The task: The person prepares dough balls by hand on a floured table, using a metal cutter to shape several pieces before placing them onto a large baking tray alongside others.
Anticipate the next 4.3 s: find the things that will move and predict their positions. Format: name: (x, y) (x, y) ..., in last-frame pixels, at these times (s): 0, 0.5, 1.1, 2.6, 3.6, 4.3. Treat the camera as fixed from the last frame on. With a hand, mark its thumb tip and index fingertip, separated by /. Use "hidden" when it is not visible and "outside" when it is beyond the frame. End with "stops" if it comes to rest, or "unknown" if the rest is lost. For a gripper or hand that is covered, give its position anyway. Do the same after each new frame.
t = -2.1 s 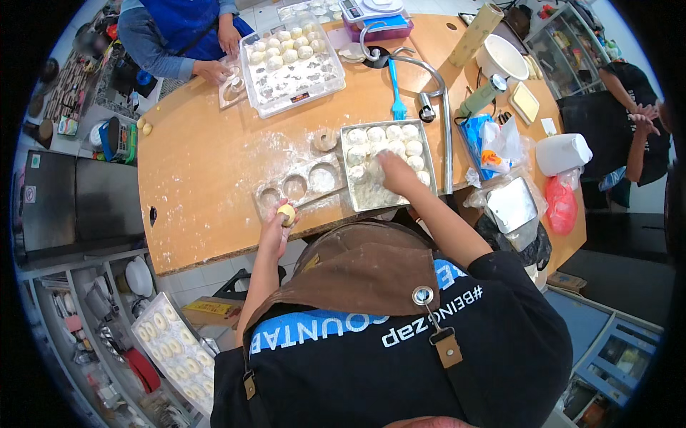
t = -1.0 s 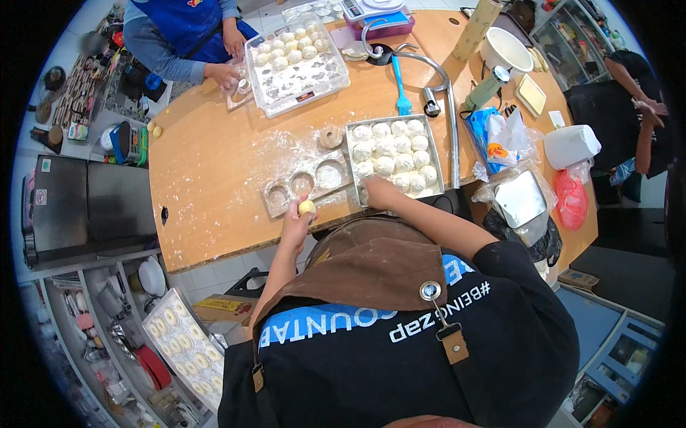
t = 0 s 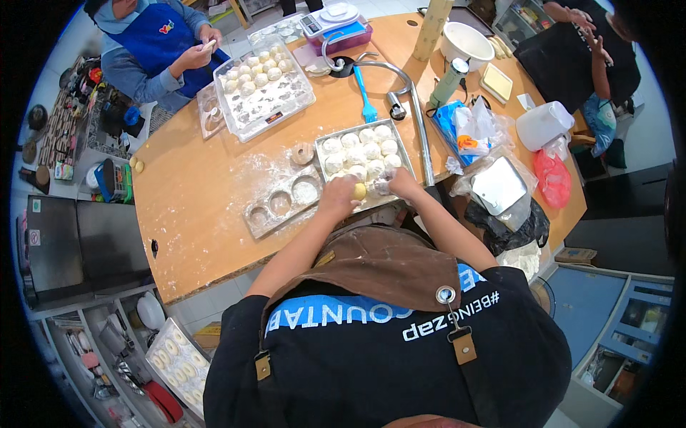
yellowish dough ball: (358, 190) (360, 183) hidden (345, 201) stops
left hand: (357, 202)/(355, 182) (293, 229)/(278, 216) (291, 241)/(277, 229) (295, 244)/(280, 230) stops
right hand: (381, 185)/(381, 183) (362, 188)/(357, 182) (361, 200)/(350, 192) (376, 191)/(363, 184) (397, 183)/(387, 178) (399, 181)/(391, 172)

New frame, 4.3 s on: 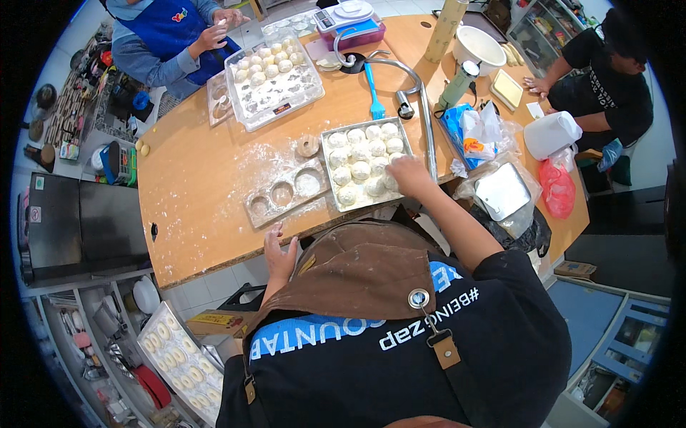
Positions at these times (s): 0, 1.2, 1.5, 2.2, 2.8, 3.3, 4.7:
right hand: (402, 180)/(395, 171) (370, 194)/(360, 189) (368, 204)/(365, 202) (354, 198)/(343, 192) (392, 187)/(379, 177) (402, 186)/(390, 178) (351, 171)/(363, 160)

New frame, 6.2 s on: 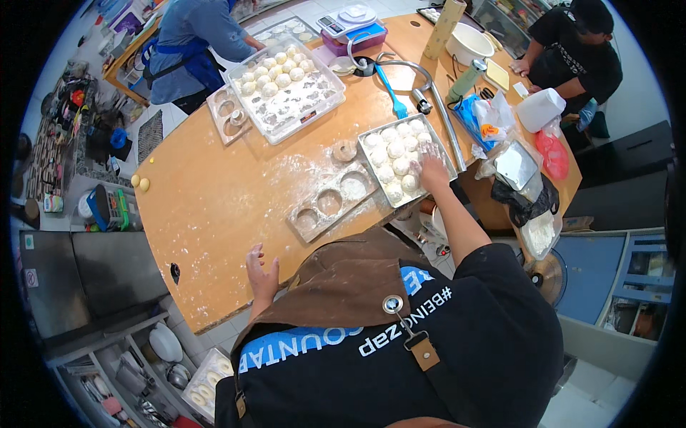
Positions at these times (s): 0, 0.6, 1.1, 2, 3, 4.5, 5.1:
left hand: (275, 262)/(260, 246) (272, 263)/(257, 247) (271, 266)/(254, 252) (301, 255)/(284, 241) (320, 247)/(302, 230) (315, 229)/(308, 225) (311, 230)/(307, 223)
right hand: (410, 167)/(420, 161) (419, 154)/(414, 150) (413, 149)/(414, 145) (417, 149)/(414, 143) (428, 152)/(424, 147) (406, 158)/(399, 148) (413, 149)/(404, 140)

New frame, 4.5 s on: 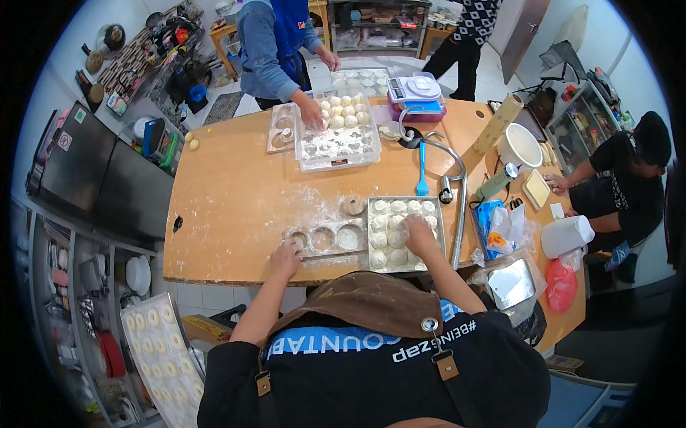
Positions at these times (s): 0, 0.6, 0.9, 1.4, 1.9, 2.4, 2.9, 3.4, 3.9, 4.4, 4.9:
right hand: (409, 236)/(407, 224) (420, 230)/(417, 219) (422, 219)/(423, 208) (421, 209)/(421, 206) (414, 219)/(417, 210) (401, 223)/(402, 217) (433, 214)/(437, 210) (431, 213)/(429, 203) (429, 217)/(426, 205) (431, 220)/(427, 210) (438, 229)/(433, 221)

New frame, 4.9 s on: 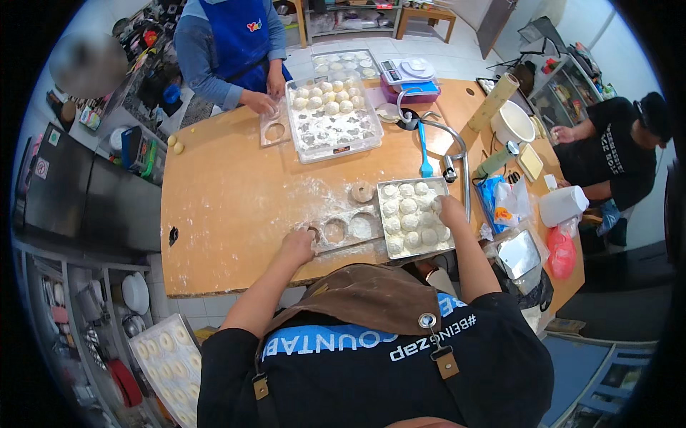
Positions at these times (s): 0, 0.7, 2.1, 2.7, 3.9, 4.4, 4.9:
round wooden dough press: (362, 193) (362, 193) (354, 187) (367, 216) (333, 229) stops
floured white dough ball: hidden (353, 223) (337, 229) stops
left hand: (311, 253)/(311, 240) (317, 255)/(313, 241) (315, 256)/(309, 243) (319, 252)/(314, 226) (316, 252)/(321, 227) stops
right hand: (445, 208)/(438, 200) (349, 234)/(351, 218) (357, 195)/(356, 180) (361, 229)/(372, 208) (347, 234)/(340, 223) (348, 235)/(343, 229) (349, 232)/(344, 220)

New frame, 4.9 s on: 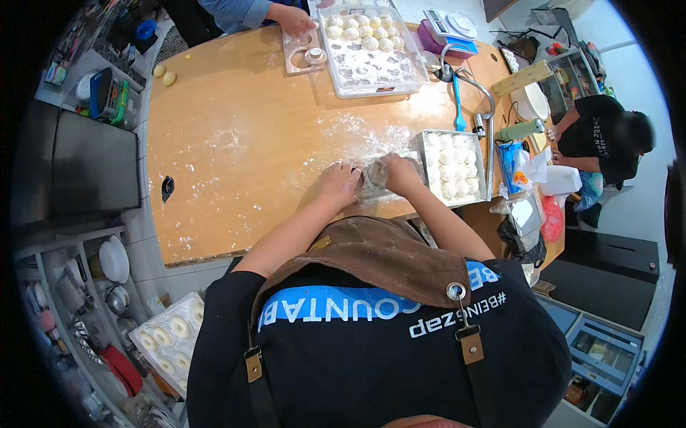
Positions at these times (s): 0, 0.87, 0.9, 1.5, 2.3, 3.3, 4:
round wooden dough press: (378, 172) (379, 173) (378, 175) (378, 173) (378, 173) (392, 140) (397, 137)
right hand: (388, 177)/(383, 164) (387, 178)/(381, 169) (386, 178)/(381, 170) (383, 177)/(379, 172) (384, 177)/(379, 168) (396, 146)/(394, 132) (428, 158)/(433, 145)

